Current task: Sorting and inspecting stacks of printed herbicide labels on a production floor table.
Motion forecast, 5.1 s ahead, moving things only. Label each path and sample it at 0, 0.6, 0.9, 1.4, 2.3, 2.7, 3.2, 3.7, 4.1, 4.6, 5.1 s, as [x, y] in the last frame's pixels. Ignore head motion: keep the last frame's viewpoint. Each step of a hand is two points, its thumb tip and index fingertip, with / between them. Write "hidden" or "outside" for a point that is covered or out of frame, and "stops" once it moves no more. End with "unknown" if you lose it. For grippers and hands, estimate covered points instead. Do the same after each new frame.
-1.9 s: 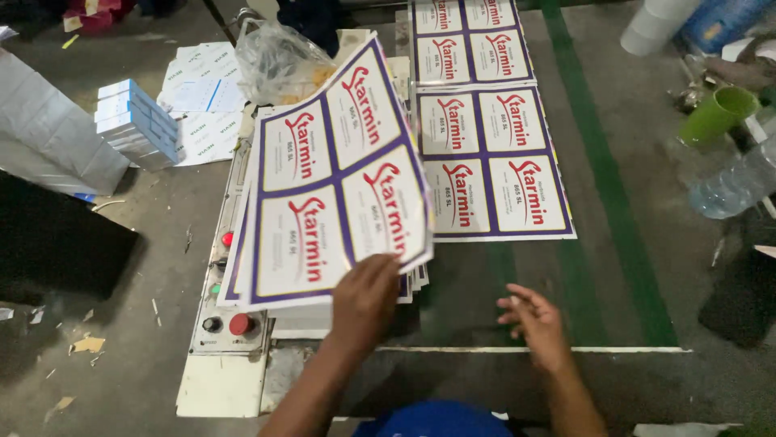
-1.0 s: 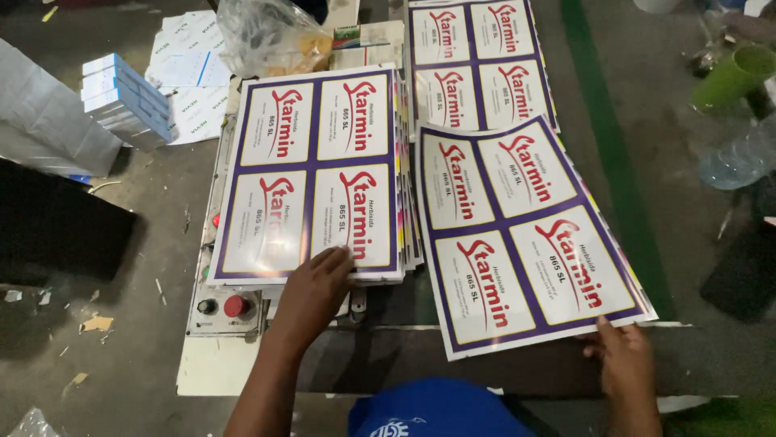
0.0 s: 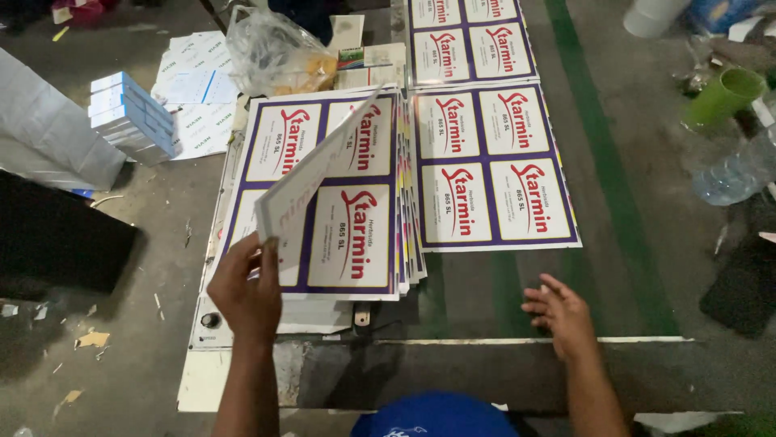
purple Starmin label sheet: [309, 176] [379, 215] [471, 229] [508, 231] [444, 14] stops
purple Starmin label sheet: [358, 194] [358, 194] [358, 194] [327, 181] [313, 172] [374, 213] [485, 229] [487, 209] [457, 37] stops
purple Starmin label sheet: hidden hidden hidden hidden [364, 193] [364, 193] [339, 188] [331, 184] [326, 186] [399, 196] [506, 242]
left hand: [282, 243]/[277, 235] [453, 324]/[453, 296] [381, 310]/[372, 271] [348, 271]/[343, 265] [274, 237]/[272, 234] [456, 328]/[458, 296] [372, 318]/[356, 274] [340, 274]/[336, 265] [327, 269]/[327, 254] [463, 309]/[456, 279] [354, 295]/[349, 267]
right hand: [544, 286]/[544, 275] [495, 297]/[487, 292] [577, 316]/[574, 312] [579, 330]/[577, 327] [543, 294]/[540, 279] [469, 304]/[459, 289] [583, 326]/[580, 320] [565, 301]/[564, 294] [561, 280]/[559, 273] [496, 287]/[490, 285] [593, 334]/[588, 327]

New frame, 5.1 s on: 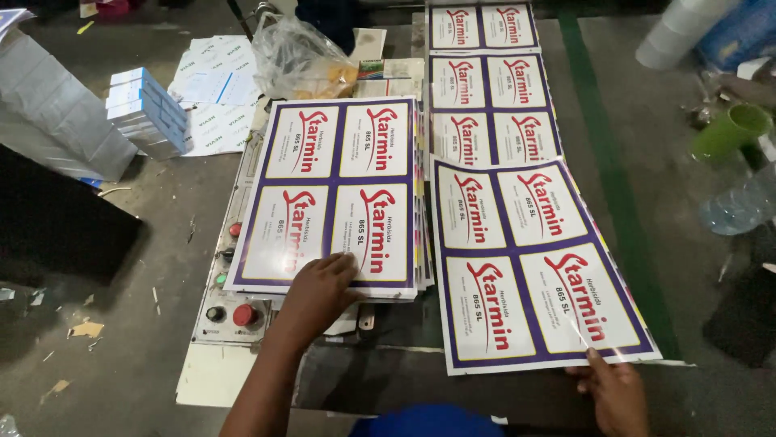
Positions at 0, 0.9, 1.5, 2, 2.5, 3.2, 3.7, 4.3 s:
purple Starmin label sheet: [513, 251] [492, 104] [492, 104] [492, 104] [492, 104] [492, 104] [492, 104] hidden
purple Starmin label sheet: [333, 182] [344, 188] [323, 166] [427, 209] [519, 237] [498, 160] stops
purple Starmin label sheet: hidden hidden [379, 251] [379, 251] [343, 179] [326, 193] [333, 160] [473, 224]
left hand: [357, 296]/[354, 269] [336, 270]/[328, 271] [337, 239]/[336, 233] [431, 311]/[426, 290] [346, 290]/[346, 277] [303, 255]/[296, 256] [360, 263]/[365, 256] [384, 314]/[376, 294]
right hand: [591, 350]/[587, 343] [556, 301]/[552, 295] [521, 300]/[517, 286] [506, 313]/[499, 308] [581, 349]/[577, 344] [557, 297]/[558, 288] [500, 290]/[495, 272] [554, 337]/[549, 329]

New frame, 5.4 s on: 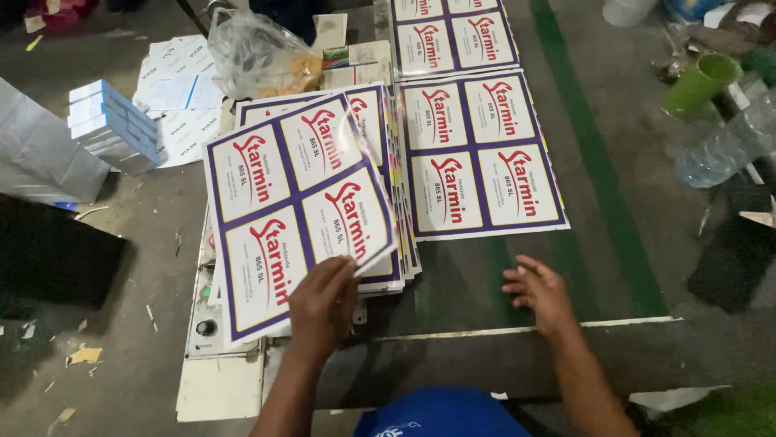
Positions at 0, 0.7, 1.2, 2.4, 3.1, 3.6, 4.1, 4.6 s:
purple Starmin label sheet: [297, 200] [431, 213] [489, 225] [449, 65] stops
purple Starmin label sheet: hidden [305, 185] [305, 181] [355, 197] [501, 232] [479, 199] [417, 0] [417, 0]
purple Starmin label sheet: hidden hidden hidden [246, 188] [308, 179] [303, 188] [272, 178] [344, 223]
left hand: [350, 273]/[349, 262] [377, 293]/[369, 270] [331, 283]/[329, 279] [432, 305]/[430, 282] [336, 285]/[338, 274] [319, 283]/[318, 277] [284, 257]/[279, 247] [438, 320]/[436, 300]
right hand: [521, 269]/[519, 258] [541, 301]/[535, 293] [585, 322]/[581, 315] [460, 281]/[452, 274] [597, 321]/[597, 312] [553, 276]/[548, 273] [549, 272]/[544, 260] [474, 289]/[468, 290]

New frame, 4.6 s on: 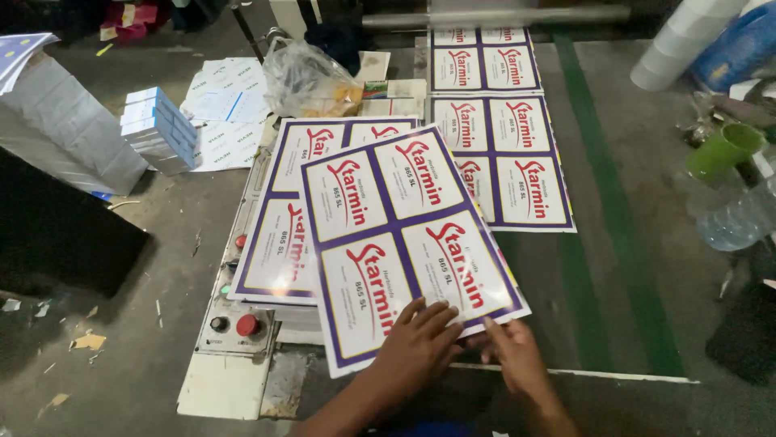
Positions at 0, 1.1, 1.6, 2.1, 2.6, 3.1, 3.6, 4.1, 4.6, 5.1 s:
purple Starmin label sheet: [395, 226] [516, 231] [488, 57] [488, 57] [488, 57] [488, 57] [488, 57] [488, 57] [488, 57] hidden
purple Starmin label sheet: [285, 197] [356, 192] [349, 179] [406, 229] [519, 272] [516, 238] [506, 133] stops
purple Starmin label sheet: hidden hidden hidden [296, 191] [296, 191] [348, 185] [362, 208] [444, 229] [526, 277] [513, 243]
purple Starmin label sheet: hidden hidden hidden hidden hidden hidden [271, 210] [271, 210] [349, 188] [371, 195]
left hand: [454, 343]/[454, 323] [354, 283]/[352, 276] [368, 279]/[366, 267] [445, 327]/[439, 305] [364, 309]/[362, 282] [352, 267]/[344, 264] [404, 311]/[404, 300] [419, 313]/[415, 292] [358, 288]/[359, 279] [372, 289]/[372, 281]
right hand: [489, 322]/[482, 323] [574, 331]/[570, 327] [544, 315]/[540, 305] [508, 326]/[501, 324] [602, 385]/[598, 375] [574, 342]/[571, 335] [519, 332]/[513, 321] [535, 331]/[531, 330] [603, 388]/[605, 381] [558, 340]/[558, 336]

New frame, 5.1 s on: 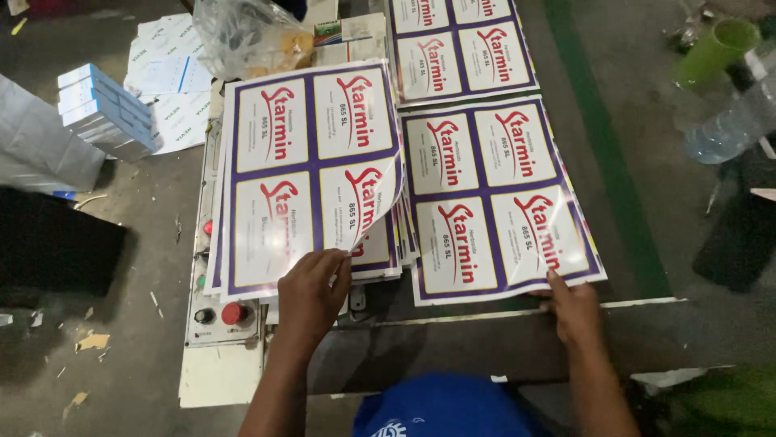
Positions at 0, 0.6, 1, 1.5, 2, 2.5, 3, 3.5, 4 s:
purple Starmin label sheet: [485, 192] [456, 113] [456, 113] [456, 113] [456, 113] [456, 113] [456, 113] hidden hidden
purple Starmin label sheet: [314, 165] [352, 191] [402, 205] [502, 214] [489, 195] [464, 88] stops
purple Starmin label sheet: hidden [252, 171] [252, 171] [299, 162] [317, 156] [346, 184] [391, 200] [490, 218] [488, 205]
purple Starmin label sheet: hidden hidden hidden hidden hidden [253, 177] [253, 177] [253, 177] [292, 148]
left hand: [347, 261]/[344, 253] [446, 300]/[440, 292] [397, 275]/[390, 257] [331, 262]/[332, 251] [345, 257]/[344, 251] [414, 293]/[412, 283] [412, 283]/[406, 265] [353, 278]/[344, 245] [335, 251]/[333, 244]
right hand: [549, 273]/[549, 269] [482, 297]/[476, 276] [529, 286]/[522, 283] [594, 315]/[589, 308] [567, 290]/[561, 285] [514, 292]/[509, 276] [501, 289]/[495, 284] [583, 317]/[578, 310] [570, 305]/[566, 297]

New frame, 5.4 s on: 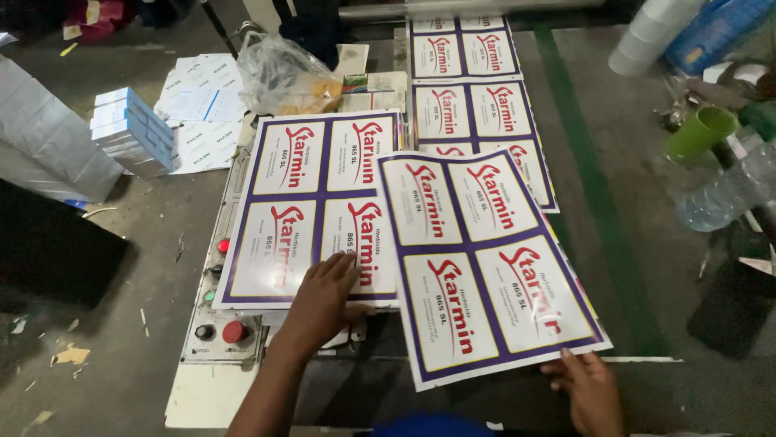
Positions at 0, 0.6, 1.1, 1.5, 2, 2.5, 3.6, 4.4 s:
purple Starmin label sheet: [469, 248] [506, 253] [496, 196] [496, 196] [496, 196] [496, 196] [496, 196] hidden
purple Starmin label sheet: [321, 195] [323, 188] [322, 193] [365, 217] [446, 234] [502, 263] [483, 177] [483, 177]
purple Starmin label sheet: hidden hidden [365, 237] [365, 237] [365, 237] [329, 192] [386, 232] [513, 271]
purple Starmin label sheet: hidden hidden hidden hidden hidden hidden [279, 199] [323, 194]
left hand: [368, 304]/[360, 267] [339, 263]/[329, 262] [319, 261]/[315, 254] [436, 329]/[435, 318] [388, 304]/[383, 287] [348, 286]/[347, 279] [464, 353]/[459, 330] [346, 296]/[345, 287]
right hand: [565, 351]/[558, 344] [577, 371]/[572, 363] [552, 314]/[550, 306] [474, 333]/[468, 319] [538, 339]/[534, 332] [587, 372]/[584, 365] [475, 330]/[465, 326] [599, 376]/[597, 371]

